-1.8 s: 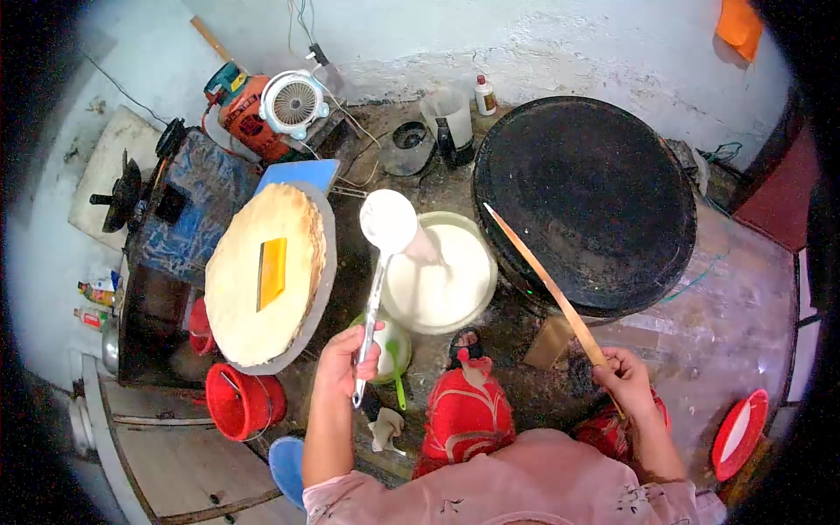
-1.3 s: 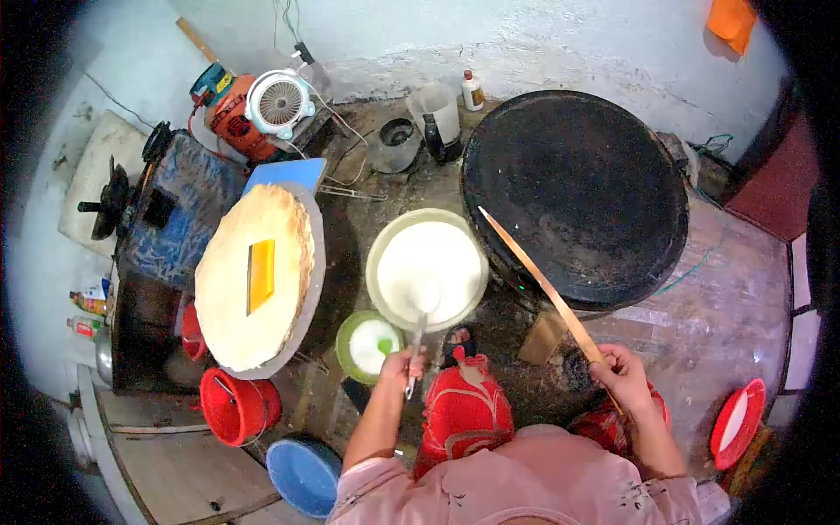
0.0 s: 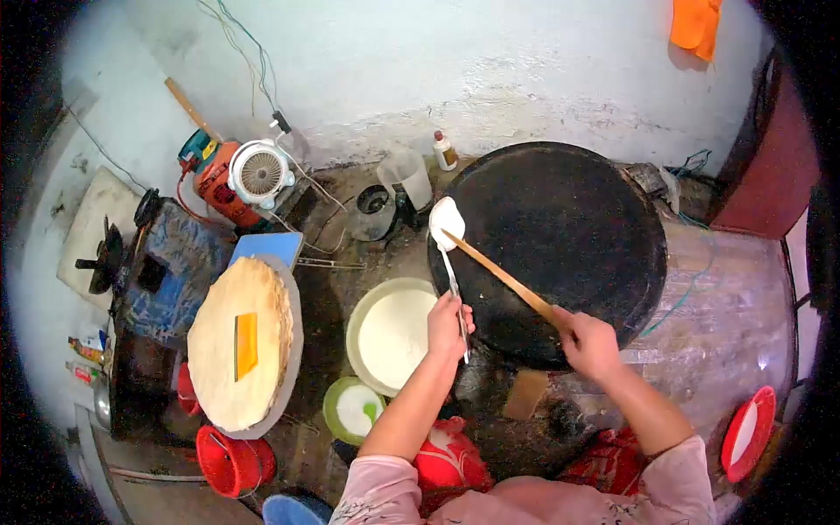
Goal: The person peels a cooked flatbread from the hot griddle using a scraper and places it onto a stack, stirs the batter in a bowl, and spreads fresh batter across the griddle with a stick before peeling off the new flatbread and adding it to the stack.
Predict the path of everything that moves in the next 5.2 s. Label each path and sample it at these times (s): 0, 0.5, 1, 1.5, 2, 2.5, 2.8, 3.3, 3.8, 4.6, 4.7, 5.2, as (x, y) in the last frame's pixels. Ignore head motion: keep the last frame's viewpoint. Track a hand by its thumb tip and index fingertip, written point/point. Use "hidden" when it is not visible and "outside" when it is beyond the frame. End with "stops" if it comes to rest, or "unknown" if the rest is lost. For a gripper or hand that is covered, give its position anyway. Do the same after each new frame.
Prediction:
metal ladle: (446, 260) (438, 257) (437, 206) (405, 211) (382, 349) (390, 356) stops
long wooden spreading stick: (509, 281) (506, 269) (506, 298) (479, 253) (499, 228) (486, 243) (482, 232) (542, 197) (515, 228) (554, 213) (558, 212) (580, 203)
left hand: (456, 297)/(460, 293) (457, 305)/(455, 294) (432, 239)/(449, 232) (397, 270)/(420, 246) (376, 386)/(389, 372) (385, 389)/(395, 378) (384, 391)/(395, 380) (385, 392)/(395, 382) (387, 388)/(396, 378) (382, 389)/(387, 406) (378, 383)/(380, 400) (383, 390)/(380, 400)
right hand: (568, 332)/(560, 309) (558, 319)/(552, 298) (564, 338)/(549, 313) (528, 296)/(519, 277) (542, 276)/(534, 256) (537, 275)/(527, 257) (529, 266)/(523, 245) (565, 250)/(562, 229) (556, 271)/(555, 245) (587, 252)/(594, 231) (582, 257)/(592, 233) (595, 267)/(601, 243)

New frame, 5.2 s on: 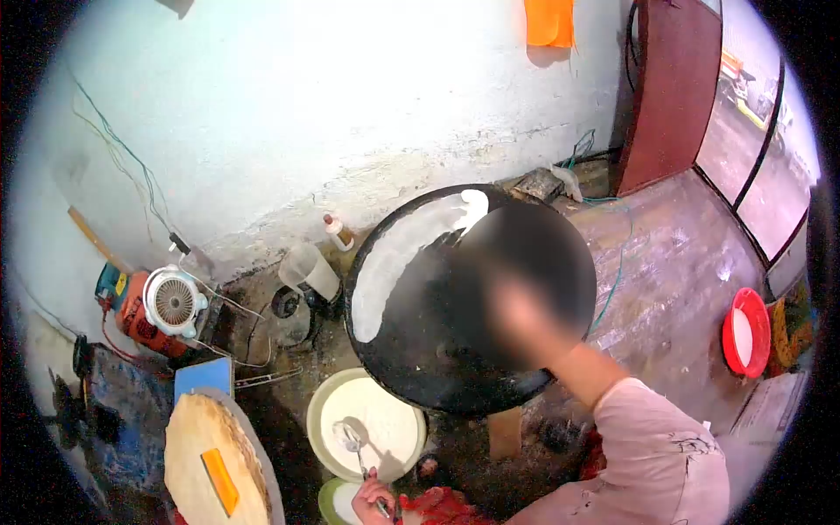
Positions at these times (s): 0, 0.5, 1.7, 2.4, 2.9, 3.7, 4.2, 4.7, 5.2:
metal ladle: (358, 454) (357, 459) (359, 462) (347, 470) (348, 473) (343, 478) (342, 486) (335, 497) (325, 499)
long wooden spreading stick: (479, 243) hidden (509, 243) (479, 276) (462, 283) (443, 331) (470, 344) (434, 376) (406, 409)
left hand: (364, 485)/(366, 495) (364, 489)/(366, 494) (372, 497)/(373, 503) (362, 504)/(374, 493) (362, 508)/(374, 495) (359, 513)/(371, 501) (360, 519)/(370, 508) outside/(363, 519) outside/(356, 523)
right hand: (516, 295)/(514, 271) (531, 271)/(533, 257) (537, 259)/(532, 254) (522, 292)/(516, 284) (499, 300)/(495, 291) (491, 345)/(484, 336) (509, 365)/(505, 355) (490, 442)/(489, 420) (424, 468)/(422, 431)

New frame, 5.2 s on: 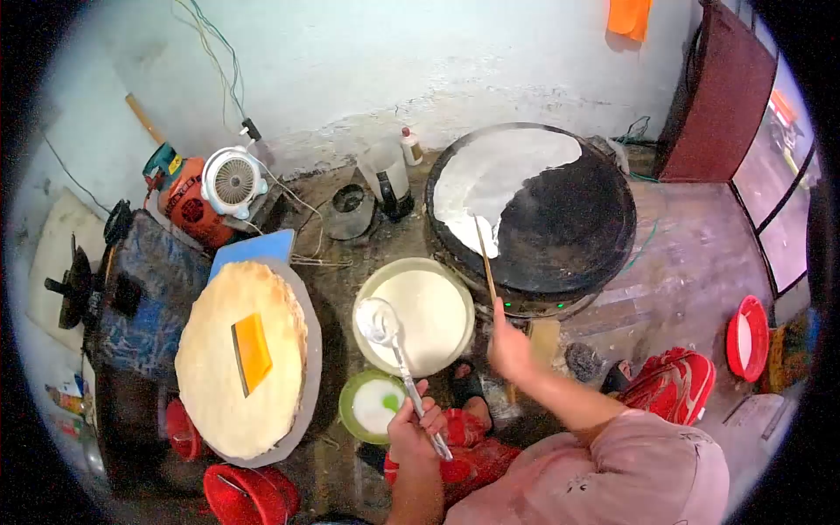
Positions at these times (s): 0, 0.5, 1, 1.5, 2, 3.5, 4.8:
metal ladle: (395, 350) (397, 353) (409, 357) (420, 353) (431, 350) (475, 302) (471, 288)
long wooden spreading stick: (488, 269) (477, 278) (524, 272) (557, 276) (543, 292) (620, 186) (624, 167)
left hand: (404, 396)/(422, 382) (403, 399)/(421, 385) (410, 399)/(429, 387) (421, 393)/(440, 382) (431, 389)/(449, 377) (476, 337)/(490, 326) (474, 331)/(484, 319)
right hand: (491, 336)/(498, 294) (494, 339)/(501, 302) (528, 341)/(535, 305) (569, 344)/(573, 307) (586, 337)/(582, 313) (645, 218)/(637, 204) (642, 195)/(638, 192)

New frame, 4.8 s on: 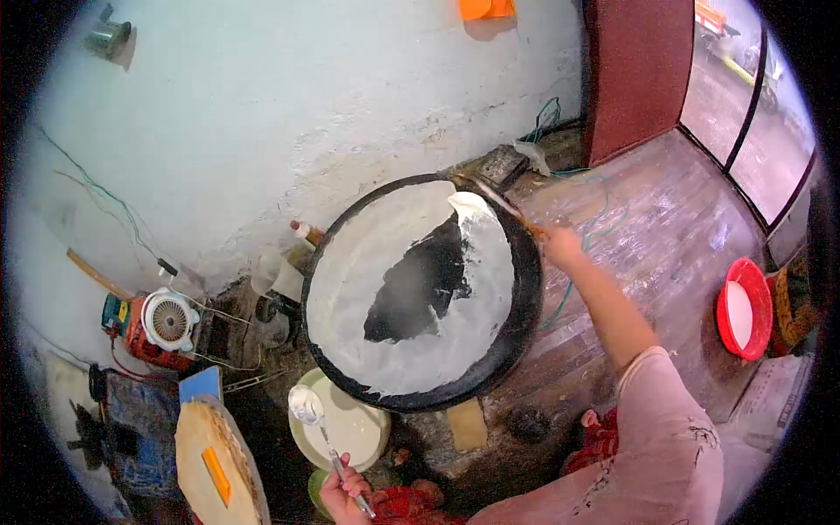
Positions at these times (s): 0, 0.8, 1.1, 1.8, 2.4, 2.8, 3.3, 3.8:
metal ladle: (323, 430) (319, 447) (318, 453) (315, 459) (316, 464) (315, 464) (320, 459) (322, 459)
long wooden spreading stick: (507, 207) (456, 272) (428, 283) (402, 328) (413, 346) (445, 316) (463, 301) (494, 298)
left hand: (331, 469)/(343, 454) (331, 482)/(341, 471) (330, 487)/(341, 477) (328, 489)/(340, 480) (329, 494)/(340, 485) (328, 494)/(339, 485) (331, 490)/(343, 481) (334, 490)/(346, 480)
right hand: (539, 237)/(535, 232) (492, 287)/(487, 280) (466, 297)/(462, 289) (455, 335)/(448, 326) (457, 376)/(441, 359) (485, 356)/(474, 337) (501, 350)/(492, 333) (524, 339)/(525, 321)

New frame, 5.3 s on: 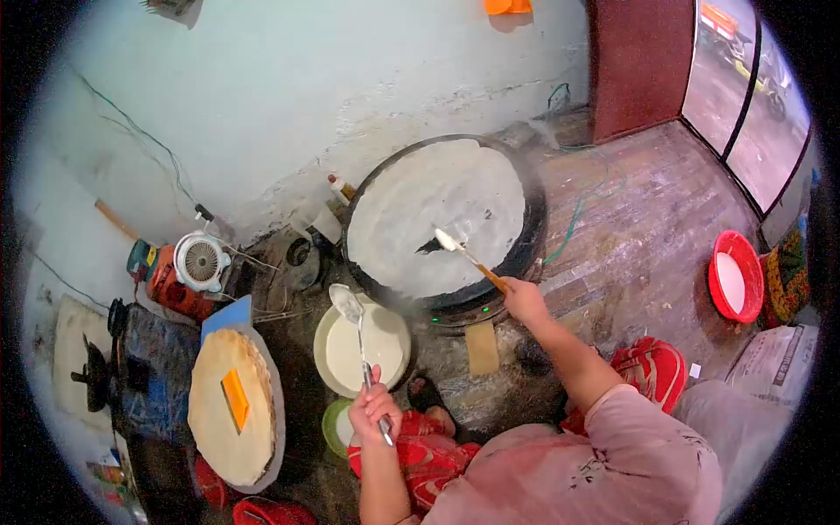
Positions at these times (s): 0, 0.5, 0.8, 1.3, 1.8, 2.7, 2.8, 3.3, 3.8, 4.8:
metal ladle: (360, 336) (382, 318) (399, 298) (404, 291) (316, 304) (367, 375) stops
long wooden spreading stick: (476, 264) (464, 270) (449, 276) (428, 271) (416, 319) (521, 279) (521, 276) (499, 258) (483, 275) (516, 273)
left hand: (362, 385)/(374, 369) (385, 372)/(400, 365) (407, 339)/(418, 345) (405, 317)/(418, 308) (310, 359)/(328, 343) (322, 357)/(331, 346) (342, 350)/(352, 338) (378, 337)/(390, 328) (384, 338)/(395, 330) (386, 343)/(397, 334)
right hand: (511, 284)/(505, 278) (490, 299)/(489, 289) (476, 305)/(474, 297) (469, 305)/(465, 295) (468, 334)/(465, 325) (534, 311)/(533, 283) (535, 304)/(534, 278) (530, 292)/(526, 281) (516, 314)/(511, 299) (536, 320)/(534, 305)

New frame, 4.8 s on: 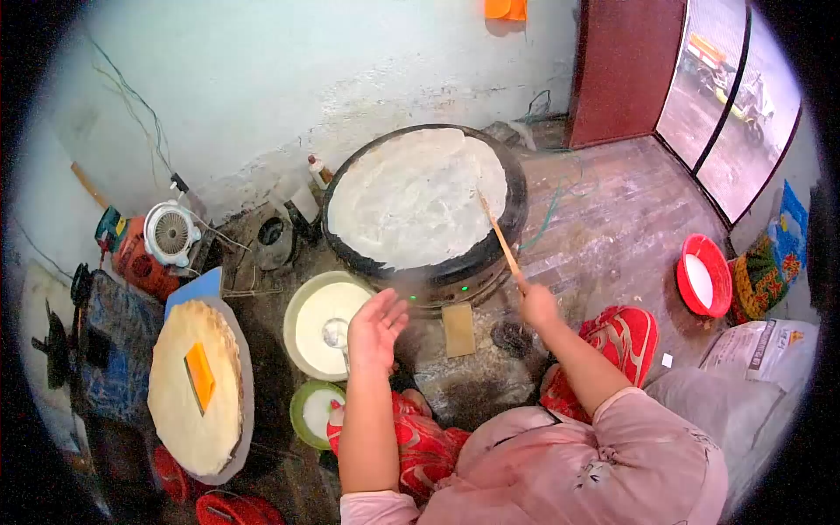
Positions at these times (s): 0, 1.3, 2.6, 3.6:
long wooden spreading stick: (503, 244) (478, 215) (356, 312) (363, 326)
yellow plastic scraper: (199, 377) (199, 377) (199, 377) (185, 360)
left hand: (379, 298)/(389, 292) (400, 298)/(408, 292) (395, 300)/(405, 290) (194, 385)/(196, 388)
right hand: (521, 291)/(518, 278) (497, 237)/(491, 230) (384, 344)/(384, 324) (456, 372)/(452, 363)

